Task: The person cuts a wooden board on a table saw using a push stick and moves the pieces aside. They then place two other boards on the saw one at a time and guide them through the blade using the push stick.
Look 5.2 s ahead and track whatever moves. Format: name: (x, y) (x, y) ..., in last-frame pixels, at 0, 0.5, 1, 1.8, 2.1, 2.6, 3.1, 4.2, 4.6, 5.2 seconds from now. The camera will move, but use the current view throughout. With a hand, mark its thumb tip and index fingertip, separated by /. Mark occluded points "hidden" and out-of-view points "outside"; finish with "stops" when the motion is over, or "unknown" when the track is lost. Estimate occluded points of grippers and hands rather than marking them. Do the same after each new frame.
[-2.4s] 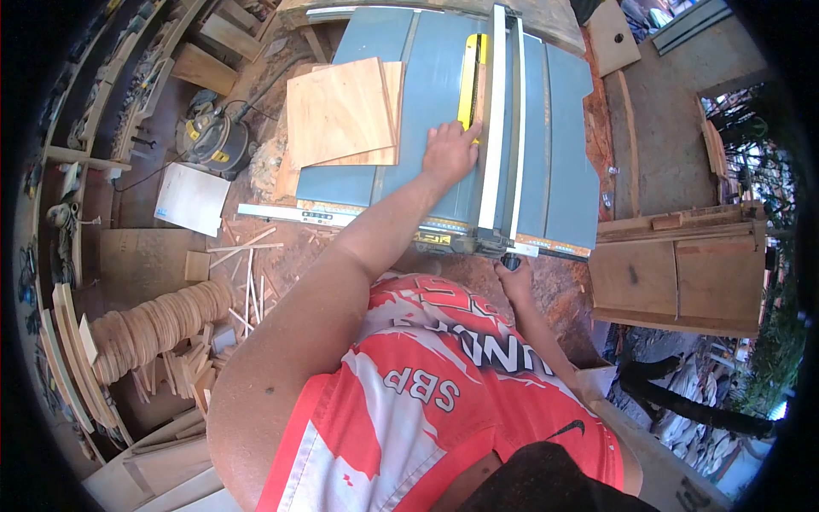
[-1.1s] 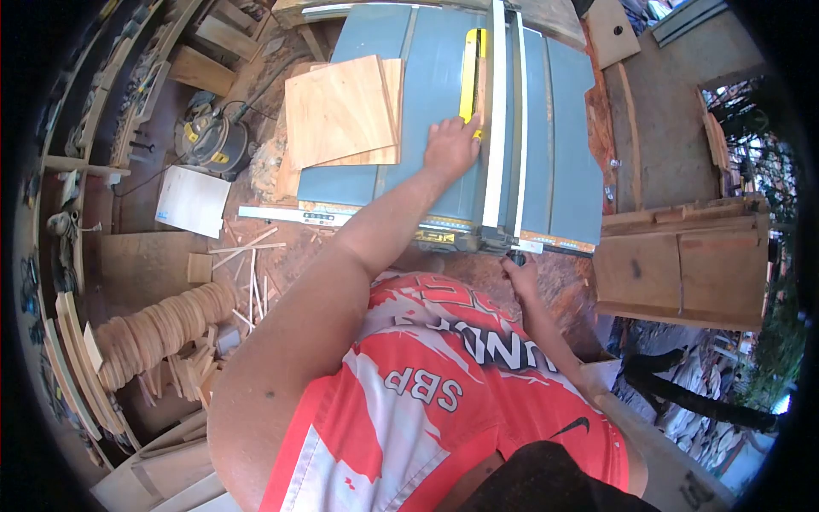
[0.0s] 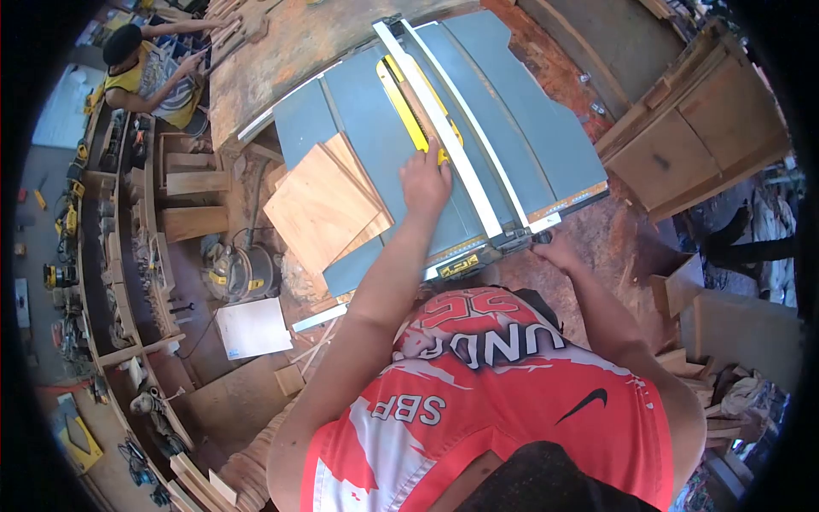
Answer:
left hand: (444, 162)/(432, 137) (443, 152)/(428, 127) (443, 154)/(432, 128) (440, 157)/(432, 134) (442, 156)/(434, 131) (409, 116)/(395, 100) (381, 64)/(376, 62) (484, 192)/(459, 158) (486, 192)/(460, 158) (470, 189)/(452, 165)

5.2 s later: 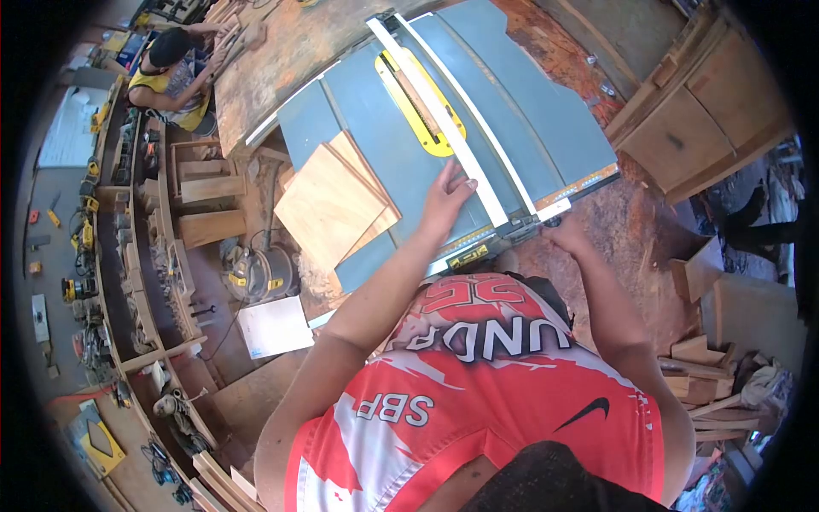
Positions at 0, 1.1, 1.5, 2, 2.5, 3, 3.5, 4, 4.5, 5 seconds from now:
black plastic push stick: hidden hidden hidden hidden hidden (311, 272) (328, 275) (347, 277) (286, 301) (258, 345)
left hand: (473, 179)/(455, 155) (475, 193)/(448, 155) (477, 194)/(449, 157) (465, 234)/(460, 213) (268, 292)/(265, 285) (302, 223)/(297, 217) (367, 272)/(373, 268) (350, 288)/(360, 277) (311, 304)/(306, 291) (317, 387)/(303, 366)
right hand: (539, 226)/(547, 214) (573, 164)/(570, 165) (553, 279)/(559, 280) (529, 323)/(534, 319) (432, 320)/(439, 320) (340, 298)/(334, 289) (336, 294)/(331, 287) (329, 296)/(329, 291) (334, 306)/(337, 304) (295, 331)/(295, 326)

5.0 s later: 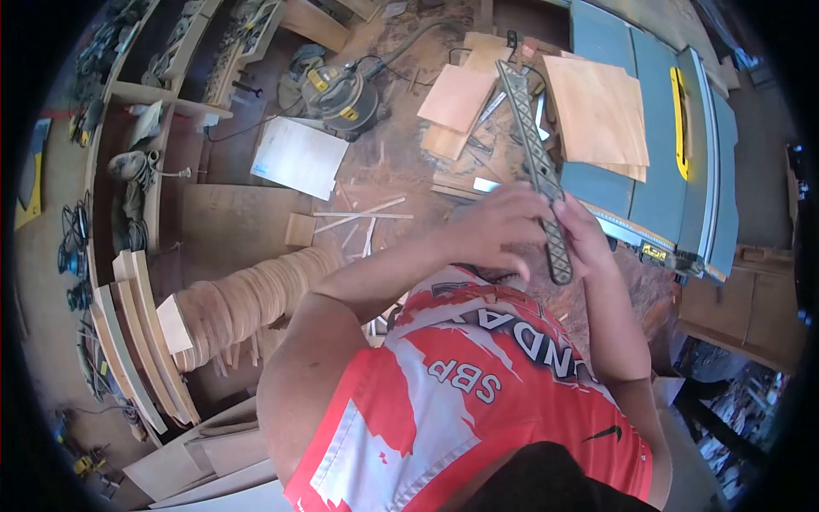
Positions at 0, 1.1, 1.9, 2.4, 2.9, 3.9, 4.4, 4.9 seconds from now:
narrow wooden strip: (686, 124) (686, 124) (688, 97) (686, 70) (674, 40) (669, 35) stops
black plastic push stick: (539, 164) (710, 211) (715, 168) (711, 128) (699, 84) (730, 211) (723, 219) (723, 219)
left hand: (526, 273)/(542, 235) (626, 179)/(630, 175) (600, 167)/(603, 162) (571, 155)/(574, 149) (560, 171)/(560, 162) (701, 175)/(695, 157) (710, 214)/(701, 173) (710, 215)/(702, 178)
right hand: (559, 189)/(541, 180) (706, 267)/(717, 241) (724, 225)/(725, 191) (728, 167)/(723, 145) (713, 109)/(708, 101) (724, 241)/(729, 241) (711, 268)/(705, 261) (707, 243)/(702, 234)

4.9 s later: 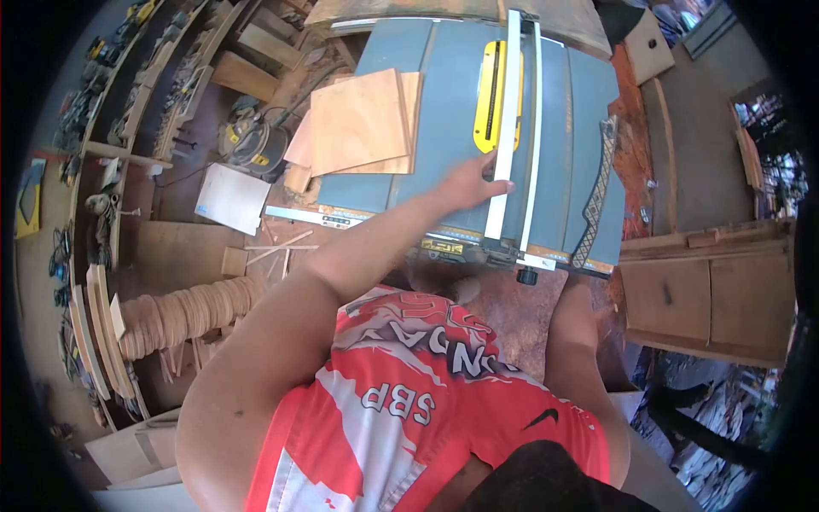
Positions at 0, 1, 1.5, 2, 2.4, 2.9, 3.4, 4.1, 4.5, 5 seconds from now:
narrow wooden strip: (502, 9) (502, 9) (502, 9) (502, 9) (502, 9) (502, 9) (502, 9) (516, 23) (474, 144) (489, 180)
left hand: (513, 184)/(504, 145) (512, 183)/(506, 151) (511, 183)/(504, 149) (511, 185)/(504, 147) (509, 182)/(501, 143) (513, 187)/(507, 148) (476, 23)/(474, 27) (515, 12)/(509, 9) (467, 134)/(468, 127) (479, 205)/(480, 184)
right hand: (594, 231)/(586, 222) (519, 262)/(518, 264) (522, 261)/(521, 266) (521, 261)/(521, 264) (575, 266)/(566, 259) (600, 238)/(592, 233) (488, 367)/(493, 368) (469, 361)/(473, 360) (490, 337)/(488, 339) (583, 278)/(595, 274)

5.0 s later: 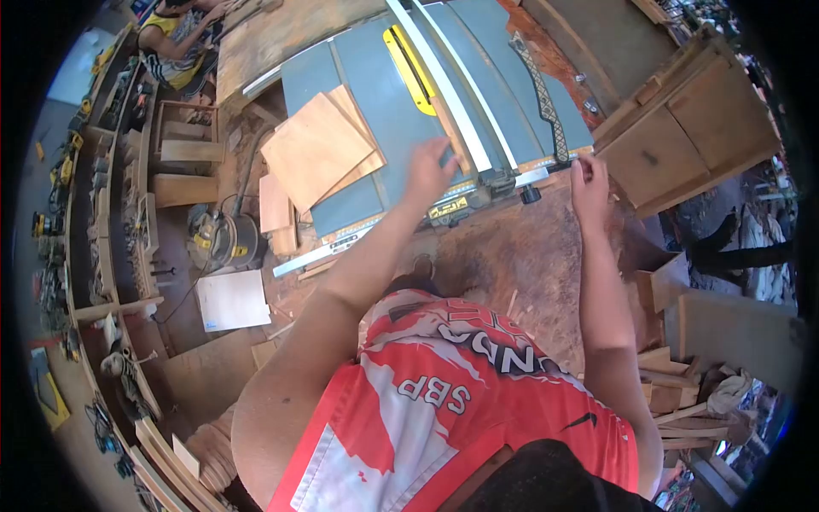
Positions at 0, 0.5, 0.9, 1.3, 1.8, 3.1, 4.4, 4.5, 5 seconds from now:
narrow wooden strip: (452, 133) (440, 111) (436, 101) (447, 123) (441, 113) (446, 123) (440, 108) (442, 109) (451, 134)
left hand: (456, 156)/(446, 139) (450, 145)/(442, 114) (446, 133)/(436, 101) (457, 159)/(448, 126) (452, 147)/(443, 113) (457, 157)/(449, 124) (452, 142)/(444, 110) (454, 143)/(446, 111) (463, 171)/(456, 136)
right hand: (574, 161)/(581, 152) (549, 138)/(564, 120) (546, 138)/(559, 120) (547, 141)/(558, 122) (547, 142)/(558, 121) (552, 129)/(562, 120) stops

